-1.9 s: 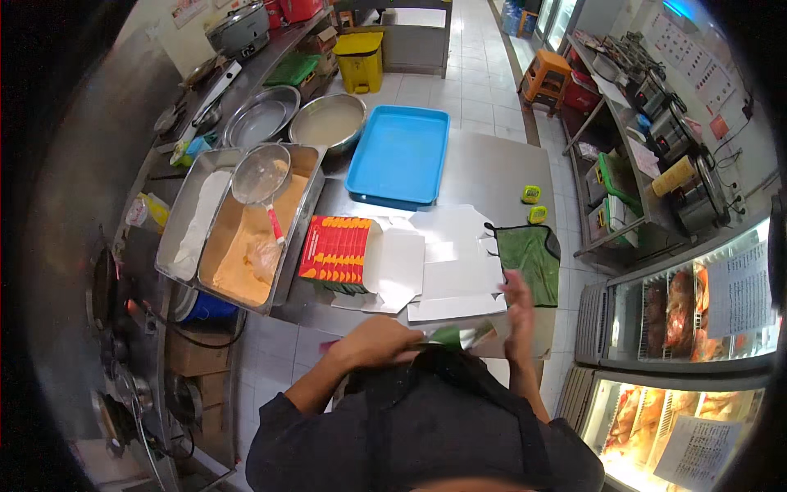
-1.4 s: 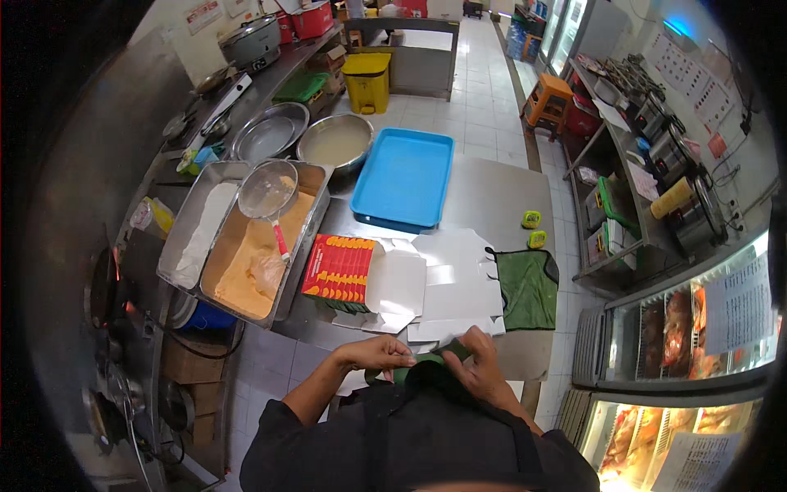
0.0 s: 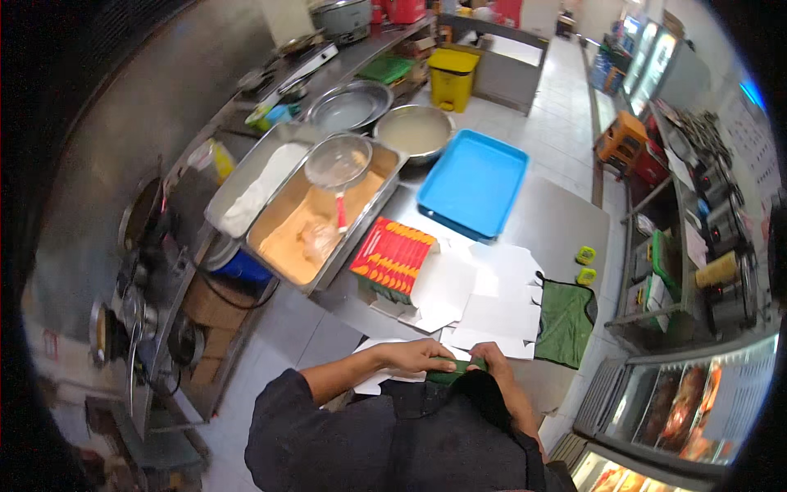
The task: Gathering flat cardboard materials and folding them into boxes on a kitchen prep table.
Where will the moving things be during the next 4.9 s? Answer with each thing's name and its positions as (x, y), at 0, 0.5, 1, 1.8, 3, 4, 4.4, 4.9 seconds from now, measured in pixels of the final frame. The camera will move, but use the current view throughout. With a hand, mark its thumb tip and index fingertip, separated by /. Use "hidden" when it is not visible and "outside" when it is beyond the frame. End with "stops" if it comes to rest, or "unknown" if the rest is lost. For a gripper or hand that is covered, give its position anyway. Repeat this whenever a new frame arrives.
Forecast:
red and green cardboard box: (443, 371) (462, 329) (460, 327) (464, 304) (442, 290) (442, 289) (444, 290) (449, 286)
left hand: (455, 370)/(455, 375) (436, 321)/(432, 298) (452, 329)/(437, 324) (470, 330)/(422, 272) (421, 278)/(444, 282) (420, 286)/(453, 289) (423, 287)/(455, 289) (428, 286)/(457, 290)
right hand: (473, 361)/(475, 357) (487, 343)/(490, 345) (495, 344)/(498, 353) (495, 316)/(486, 310) (459, 327)/(464, 301) (466, 318)/(470, 303) (464, 313)/(468, 300) (459, 319)/(467, 313)

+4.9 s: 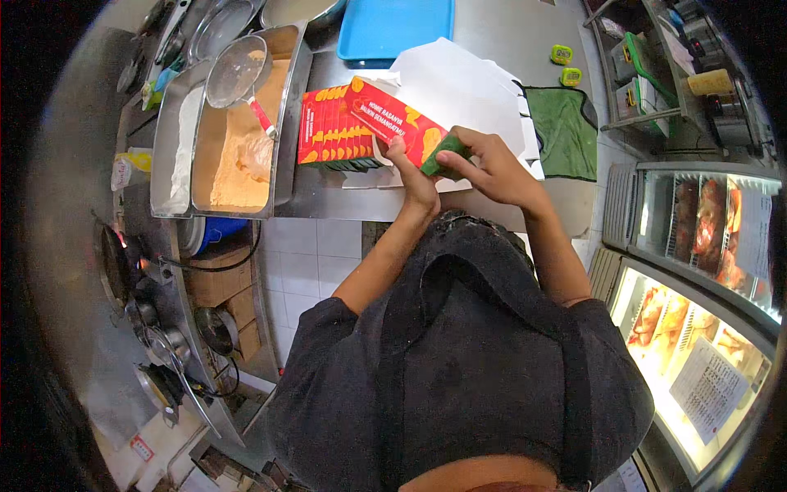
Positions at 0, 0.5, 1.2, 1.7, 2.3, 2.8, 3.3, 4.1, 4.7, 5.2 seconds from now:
red and green cardboard box: (412, 129) (441, 136) (451, 207) (423, 171) (438, 227) (437, 227) (437, 206) (436, 204) (445, 191) (418, 149)
left hand: (387, 140)/(426, 130) (420, 138)/(428, 129) (421, 195)/(417, 181) (414, 184)/(405, 159) (359, 276)/(439, 218) (439, 232)/(441, 237) (386, 220)/(387, 208) (431, 221)/(397, 166) (443, 191)/(447, 164) (452, 207)/(467, 184)
right hand: (441, 163)/(448, 152) (450, 172)/(445, 151) (516, 213)/(529, 206) (467, 216)/(471, 167) (463, 207)/(480, 196) (453, 236)/(459, 213) (454, 202)/(473, 204) (455, 203)/(470, 207) (497, 232)/(510, 163) (457, 214)/(451, 200)

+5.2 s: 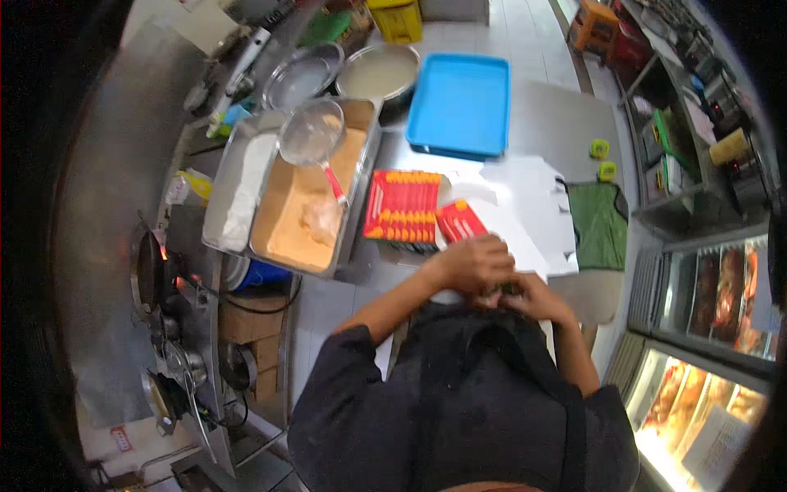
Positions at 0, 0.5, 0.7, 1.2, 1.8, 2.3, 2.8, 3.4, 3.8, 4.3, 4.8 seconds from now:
red and green cardboard box: (473, 240) (458, 211) (458, 214) (458, 215) (449, 220) (444, 220) (445, 217) (447, 219) (447, 222) (451, 218) (457, 219)
left hand: (499, 293)/(513, 274) (435, 205)/(430, 175) (433, 207)/(428, 176) (437, 210)/(432, 177) (434, 212)/(430, 179) (435, 215)/(432, 182) (436, 216)/(434, 184) (437, 212)/(433, 181) (436, 219)/(434, 188) (438, 212)/(436, 181) (445, 211)/(449, 182)
right hand: (500, 299)/(496, 287) (458, 254)/(452, 242) (457, 257)/(453, 247) (470, 191)/(477, 163) (458, 187)/(455, 187) (456, 189)/(457, 191) (454, 195)/(449, 192) (437, 196)/(440, 199) (444, 197)/(445, 196) (442, 190)/(450, 190) (460, 194)/(460, 195)

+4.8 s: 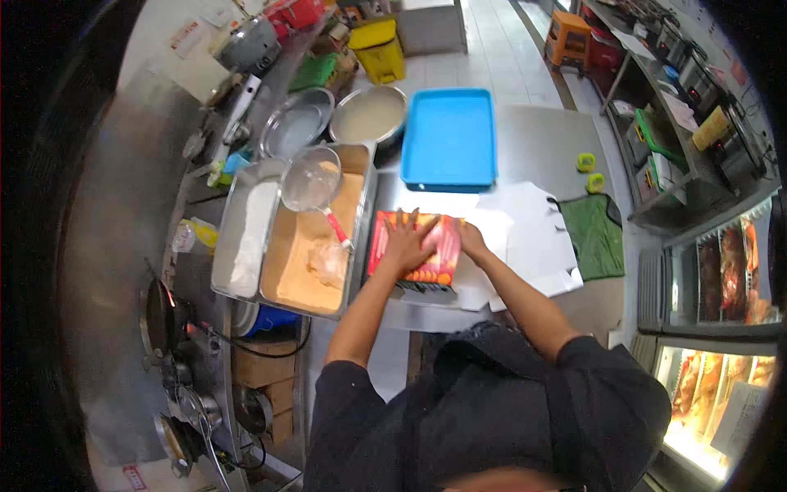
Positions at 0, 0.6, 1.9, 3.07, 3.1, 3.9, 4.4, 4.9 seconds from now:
red and green cardboard box: (450, 252) (445, 257) (440, 262) (438, 256) (440, 254) (423, 253) stops
red and green cardboard box: (535, 244) (535, 244) (535, 244) (535, 244) (535, 244) (535, 244) (517, 250) (528, 236)
left hand: (437, 246)/(437, 218) (432, 251)/(431, 221) (425, 261)/(428, 230) (428, 251)/(431, 221) (429, 251)/(432, 221) (420, 249)/(417, 217) (508, 303)/(505, 280) (543, 265)/(535, 255)
right hand: (449, 227)/(450, 228) (459, 231)/(447, 224) (441, 241)/(433, 233) (450, 233)/(448, 230) (450, 232)/(448, 229) (452, 265)/(464, 238) (545, 276)/(568, 260) (555, 272)/(558, 270)

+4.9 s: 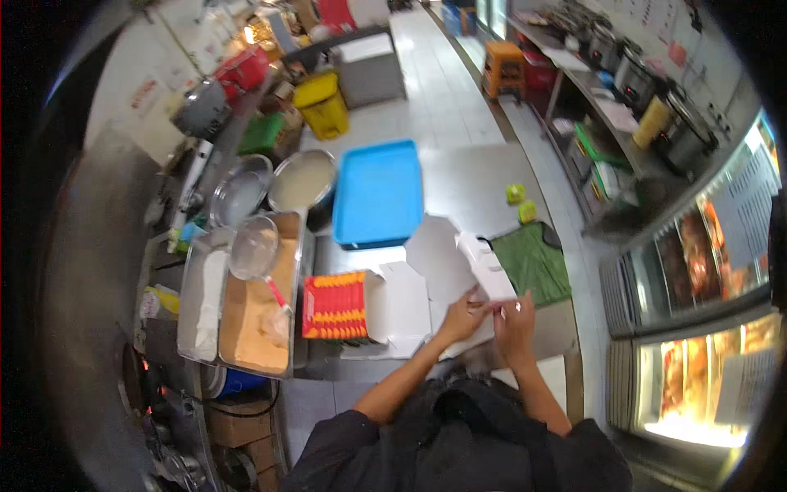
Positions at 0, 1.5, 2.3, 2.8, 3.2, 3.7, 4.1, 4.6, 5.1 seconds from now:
red and green cardboard box: (465, 277) (399, 275) (463, 331) (460, 304) (474, 297) (487, 291) (455, 332) (431, 342) (460, 283)
left hand: (487, 302)/(480, 292) (428, 303)/(447, 308) (427, 345)/(422, 322) (410, 325)/(395, 304) (428, 322)/(414, 291) (426, 312)/(410, 283) (429, 339)/(422, 308) (439, 368)/(415, 330) (430, 354)/(373, 320)
right hand: (499, 308)/(501, 306) (446, 319)/(427, 304) (472, 324)/(473, 303) (482, 287)/(492, 291) (488, 290)/(478, 268) (502, 300)/(504, 287) (449, 330)/(455, 324) (463, 350)/(461, 330) (506, 283)/(497, 269)

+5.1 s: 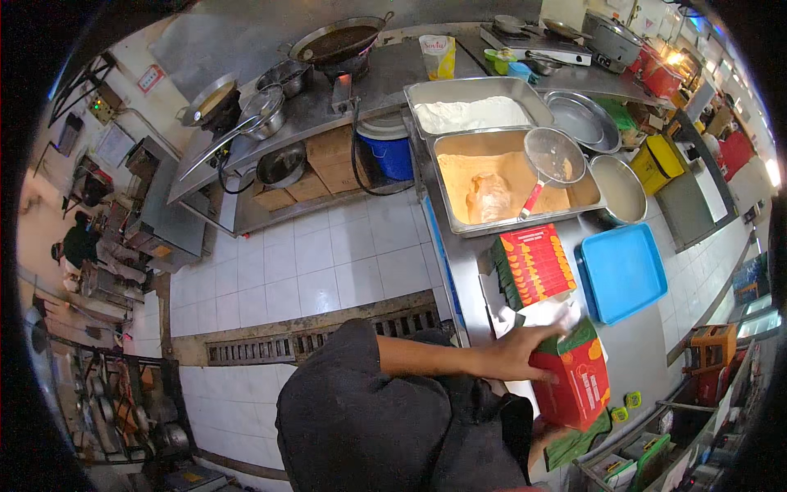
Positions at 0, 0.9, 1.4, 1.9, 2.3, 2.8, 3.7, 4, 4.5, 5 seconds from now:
red and green cardboard box: (571, 375) (513, 378) (509, 383) (505, 369) (509, 375) (556, 368) (523, 388) (544, 357) (535, 331) (534, 311)
left hand: (552, 388)/(566, 324) (506, 400)/(511, 392) (502, 393)/(490, 395) (502, 388)/(492, 387) (510, 396)/(497, 393) (549, 375)/(570, 344) (509, 389)/(522, 382) (526, 379)/(551, 324) (554, 288)/(570, 273) (543, 288)/(563, 279)
right hand: (570, 414)/(576, 401) (538, 405)/(548, 407) (522, 420)/(528, 419) (505, 401)/(516, 393) (517, 401)/(527, 397) (559, 414)/(552, 419) (517, 395)/(515, 408) (537, 383)/(534, 368) (525, 342)/(518, 344) (499, 325)/(505, 321)

